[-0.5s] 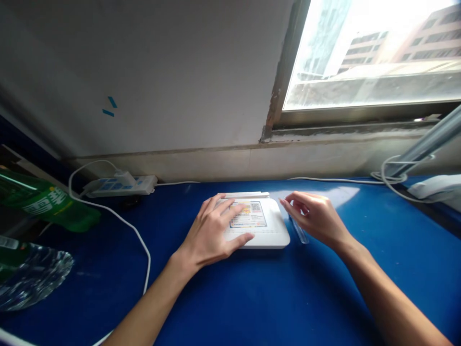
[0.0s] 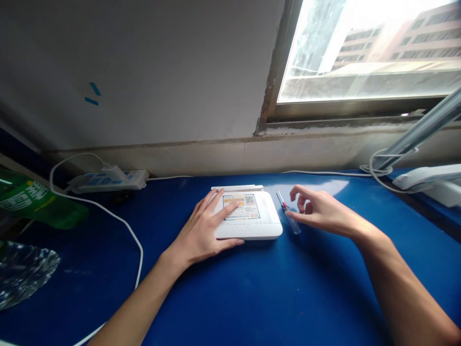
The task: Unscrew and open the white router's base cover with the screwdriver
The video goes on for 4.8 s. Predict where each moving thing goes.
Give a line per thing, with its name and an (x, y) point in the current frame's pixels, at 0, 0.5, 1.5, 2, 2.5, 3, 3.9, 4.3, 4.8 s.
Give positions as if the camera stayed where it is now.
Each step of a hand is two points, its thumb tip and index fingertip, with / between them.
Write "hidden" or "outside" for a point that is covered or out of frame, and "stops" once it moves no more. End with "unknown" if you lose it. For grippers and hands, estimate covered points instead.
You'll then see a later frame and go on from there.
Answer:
white router: (246, 213) (247, 214) (240, 201) (234, 215) (241, 219) stops
clear-handled screwdriver: (290, 216) (290, 216) (290, 216) (290, 216) (290, 216) (293, 214) (264, 209) (260, 201) (293, 178)
left hand: (241, 243)/(239, 203) (253, 248)/(255, 201) (236, 228)/(225, 162) (217, 245)/(216, 185) (222, 249)/(222, 195) (231, 249)/(225, 195) (231, 226)/(241, 220) (235, 229)/(244, 221) (238, 245)/(230, 200)
right hand: (287, 212)/(292, 203) (284, 212)/(276, 198) (281, 203)/(280, 188) (278, 206)/(277, 195) (277, 208)/(276, 198) (283, 208)/(280, 207) (259, 215)/(260, 208) (255, 206)/(259, 190) (281, 186)/(301, 162)

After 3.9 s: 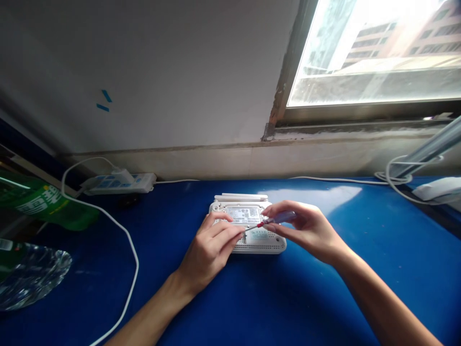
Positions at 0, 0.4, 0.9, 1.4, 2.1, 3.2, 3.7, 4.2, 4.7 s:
clear-handled screwdriver: (272, 220) (268, 212) (304, 189) (279, 200) (269, 200) (266, 201) (268, 200) (265, 200) (264, 206)
left hand: (237, 236)/(247, 230) (241, 239)/(251, 233) (244, 255)/(236, 206) (243, 255)/(238, 208) (228, 265)/(229, 205) (230, 266)/(229, 205) (228, 264)/(229, 205) stops
right hand: (267, 227)/(267, 218) (263, 217)/(267, 199) (290, 196)/(312, 172) (269, 200)/(272, 195) (261, 197)/(255, 189) (255, 197)/(258, 197) (261, 203)/(255, 194) (260, 203)/(253, 192) (255, 197)/(254, 202)

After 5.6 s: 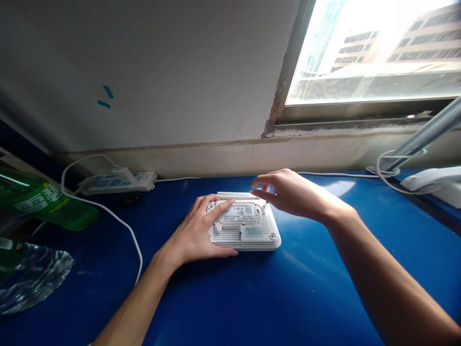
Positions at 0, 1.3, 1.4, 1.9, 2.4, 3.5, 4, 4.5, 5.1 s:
clear-handled screwdriver: (269, 192) (272, 191) (271, 191) (271, 190) (274, 190) (272, 189) (273, 188) (273, 188) (284, 183)
left hand: (235, 254)/(233, 200) (233, 253)/(233, 201) (234, 253)/(234, 202) (233, 254)/(233, 202) (234, 254)/(233, 202) (234, 254)/(233, 202) (234, 254)/(233, 202) (234, 254)/(233, 202) (244, 234)/(239, 201)
right hand: (256, 191)/(251, 191) (262, 197)/(245, 183) (255, 194)/(250, 190) (257, 190)/(249, 184) (265, 190)/(248, 180) (256, 191)/(249, 181) (257, 189)/(251, 184) (260, 195)/(249, 175) (276, 190)/(253, 160)

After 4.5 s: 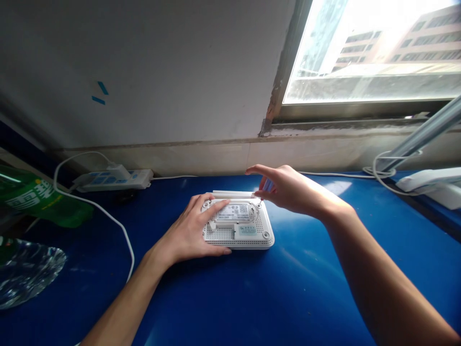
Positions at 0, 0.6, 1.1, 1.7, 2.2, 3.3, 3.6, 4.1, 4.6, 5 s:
clear-handled screwdriver: (267, 187) (278, 182) (273, 186) (279, 182) (264, 192) (264, 193) (262, 193) (267, 191) (267, 191) (264, 188)
left hand: (228, 252)/(228, 201) (238, 232)/(234, 200) (252, 201)/(251, 191) (232, 181)/(228, 185) (231, 194)/(233, 190) (230, 208)/(234, 194) stops
right hand: (254, 194)/(245, 174) (270, 189)/(247, 158) (269, 192)/(246, 170) (268, 189)/(250, 164) (259, 195)/(238, 177) (258, 195)/(237, 175) (251, 187)/(250, 191) (256, 192)/(242, 183) (254, 200)/(247, 186) (259, 197)/(244, 179)

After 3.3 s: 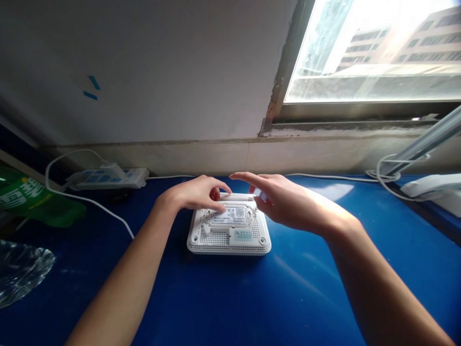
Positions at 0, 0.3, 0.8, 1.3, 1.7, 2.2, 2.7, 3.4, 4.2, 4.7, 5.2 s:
white router: (229, 226) (229, 226) (229, 226) (229, 225) (229, 225) (229, 226) (230, 226) (230, 226) (231, 226) (233, 218) (233, 216)
clear-handled screwdriver: (261, 196) (260, 197) (265, 195) (265, 195) (262, 192) (268, 186) (285, 178) (332, 174) (298, 182) (286, 204) (275, 212)
small dark screw: hidden hidden hidden hidden hidden (257, 207) (263, 206) (272, 215) (283, 226) (283, 226) hidden
left hand: (226, 211)/(231, 196) (225, 213)/(230, 195) (225, 212)/(230, 194) (225, 212)/(229, 196) (226, 210)/(230, 195) (229, 212)/(233, 195) (269, 210)/(266, 209) (282, 222)/(278, 224) (247, 251)/(255, 200) (247, 249)/(253, 192) (246, 248)/(256, 194)
right hand: (256, 198)/(234, 177) (248, 190)/(247, 194) (253, 195)/(239, 185) (251, 203)/(244, 188) (257, 200)/(242, 181) (262, 193)/(246, 174) (277, 186)/(265, 164) (322, 185)/(306, 158) (285, 193)/(292, 158) (275, 213)/(283, 181) (258, 214)/(265, 196)

